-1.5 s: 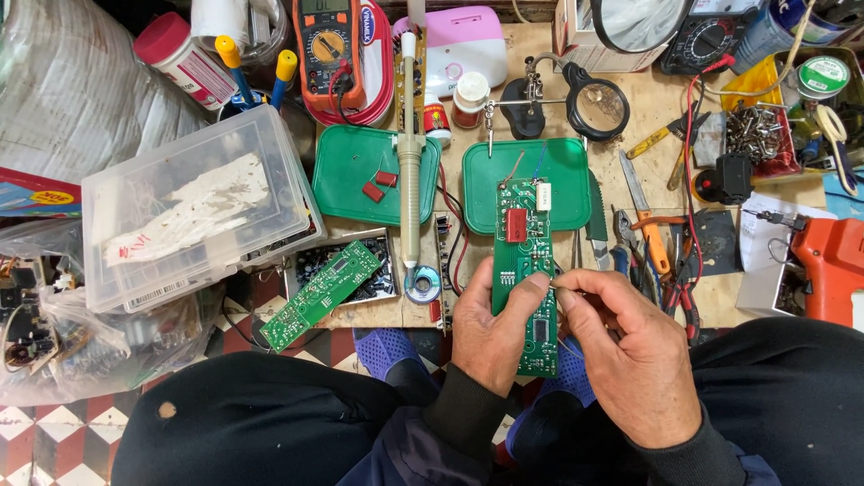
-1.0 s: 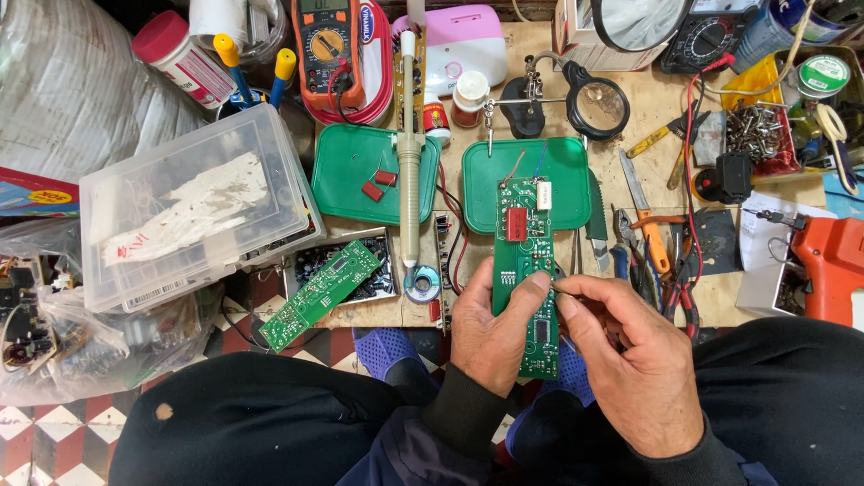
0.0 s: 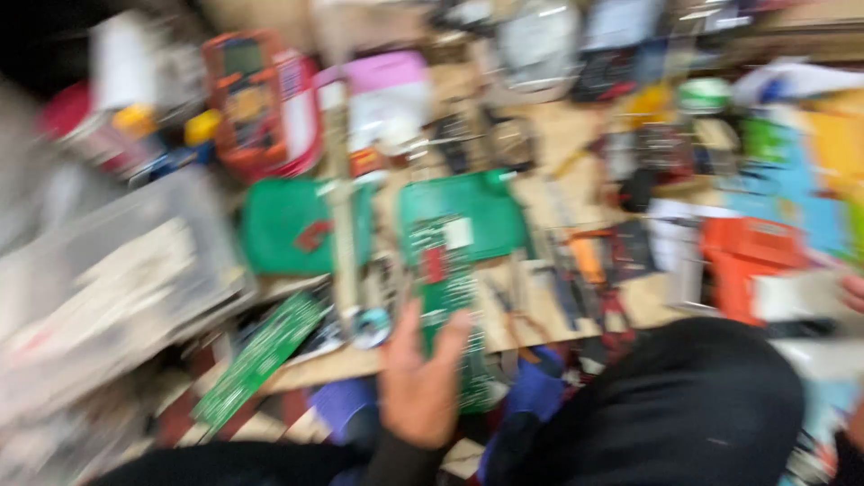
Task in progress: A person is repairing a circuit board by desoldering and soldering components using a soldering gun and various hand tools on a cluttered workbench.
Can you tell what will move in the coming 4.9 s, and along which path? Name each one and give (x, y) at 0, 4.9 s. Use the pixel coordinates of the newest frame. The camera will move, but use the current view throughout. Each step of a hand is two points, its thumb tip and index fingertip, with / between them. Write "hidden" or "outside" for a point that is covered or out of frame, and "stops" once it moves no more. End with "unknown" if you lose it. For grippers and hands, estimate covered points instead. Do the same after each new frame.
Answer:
green circuit board with red and white components: (447, 308) (385, 332)
left hand: (463, 319)/(454, 291) (402, 339)/(396, 324)

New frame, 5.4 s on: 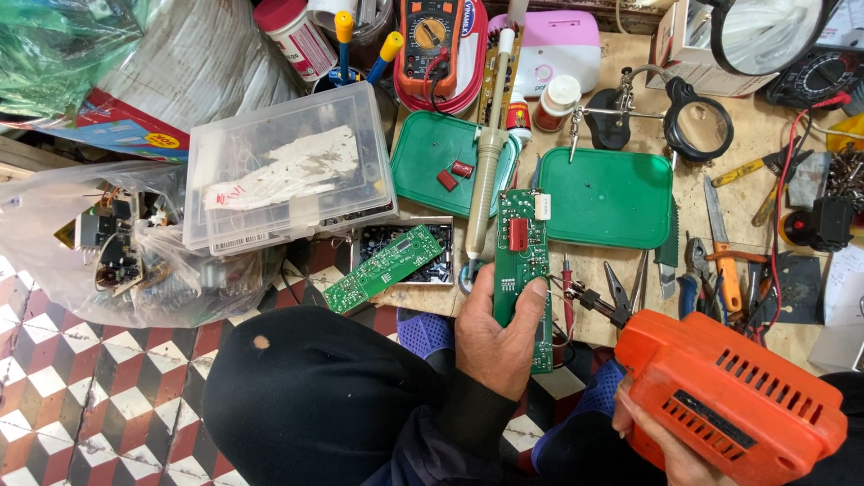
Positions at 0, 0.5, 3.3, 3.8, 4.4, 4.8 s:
orange soldering gun: hidden (723, 392) hidden (751, 393) (815, 394) outside
short white wire: (559, 333) (562, 340) (576, 334) (581, 322) (571, 323) (564, 324)

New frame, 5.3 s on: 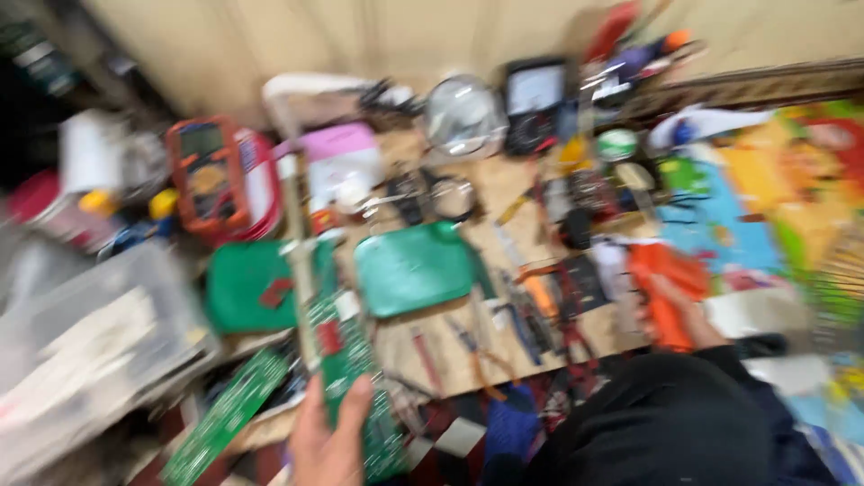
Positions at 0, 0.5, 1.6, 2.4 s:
orange soldering gun: (668, 283) (625, 271) stops
short white wire: (410, 396) (415, 390) (397, 363) (383, 387)
left hand: (365, 389)/(353, 363) (379, 381)/(377, 359) (331, 389)/(355, 360) (338, 386)/(361, 362)
right hand: (660, 278)/(636, 285) (586, 347)/(559, 293) (406, 381)/(398, 372) (393, 418)/(380, 385)

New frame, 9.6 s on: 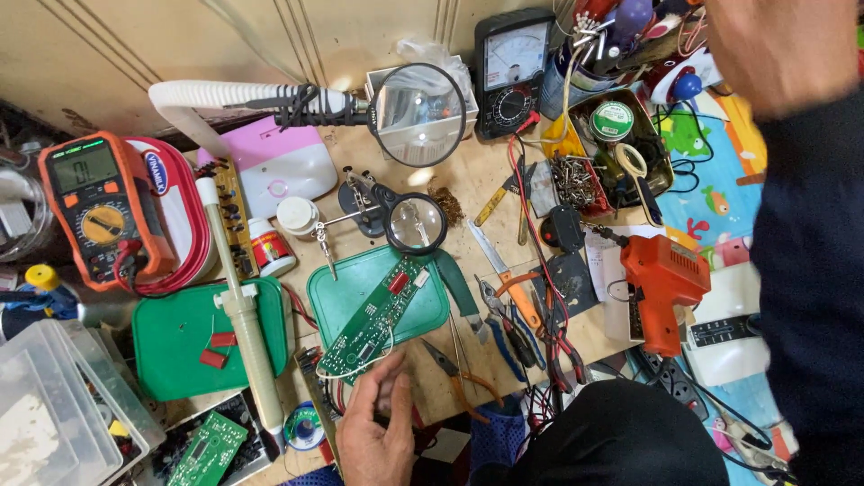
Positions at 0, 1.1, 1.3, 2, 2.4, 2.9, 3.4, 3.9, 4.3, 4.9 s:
green circuit board with red and white components: (374, 319) (374, 319) (374, 319) (395, 307) (391, 299) (390, 295) (390, 296) (394, 298) stops
green utility knife: (459, 290) (459, 290) (459, 290) (470, 266) (476, 250) (518, 328) (506, 330) (468, 350) (457, 361) (455, 363)
short white wire: (362, 366) (362, 366) (362, 366) (362, 366) (385, 353) (384, 349) (383, 345) (381, 342) stops
left hand: (404, 387)/(401, 357) (383, 482)/(378, 452) (399, 473)/(394, 440) (371, 385)/(363, 361) (396, 360)/(373, 337) (403, 351)/(379, 334) (405, 340)/(380, 331) (395, 335)/(384, 332) stops

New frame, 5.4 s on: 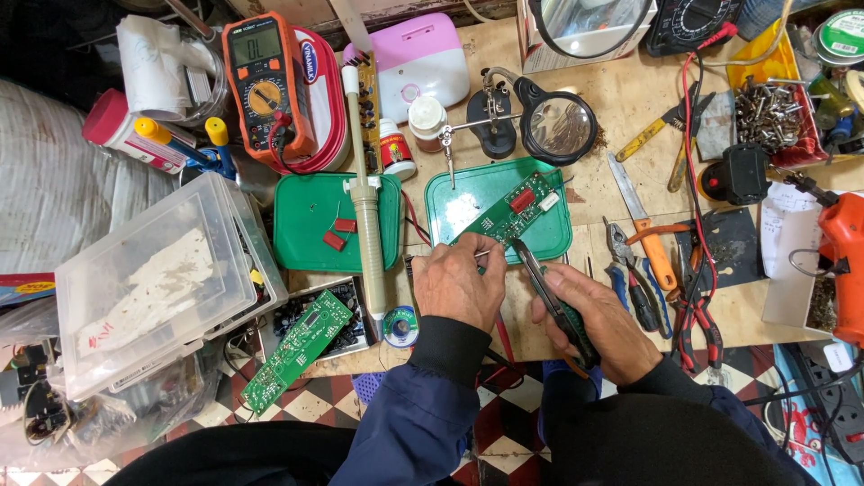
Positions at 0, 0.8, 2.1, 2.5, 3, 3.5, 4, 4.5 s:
green utility knife: (553, 301) (554, 300) (553, 300) (553, 300) (553, 299) (553, 299) (550, 293) (627, 278)
short white wire: (482, 252) (482, 251) (481, 251) (481, 250) (481, 250) (481, 250) (484, 254) (432, 299)
left hand: (498, 250)/(490, 256) (498, 250)/(490, 256) (497, 247)/(490, 254) (496, 247)/(490, 254) (498, 248)/(490, 254) (496, 246)/(489, 253) (502, 254)/(495, 257) (517, 341)/(510, 347)
right hand: (555, 274)/(530, 268) (555, 272)/(530, 271) (551, 263)/(526, 291) (550, 261)/(527, 291) (549, 262)/(527, 292) (545, 258)/(525, 297) (541, 257)/(524, 293) (621, 270)/(620, 257)

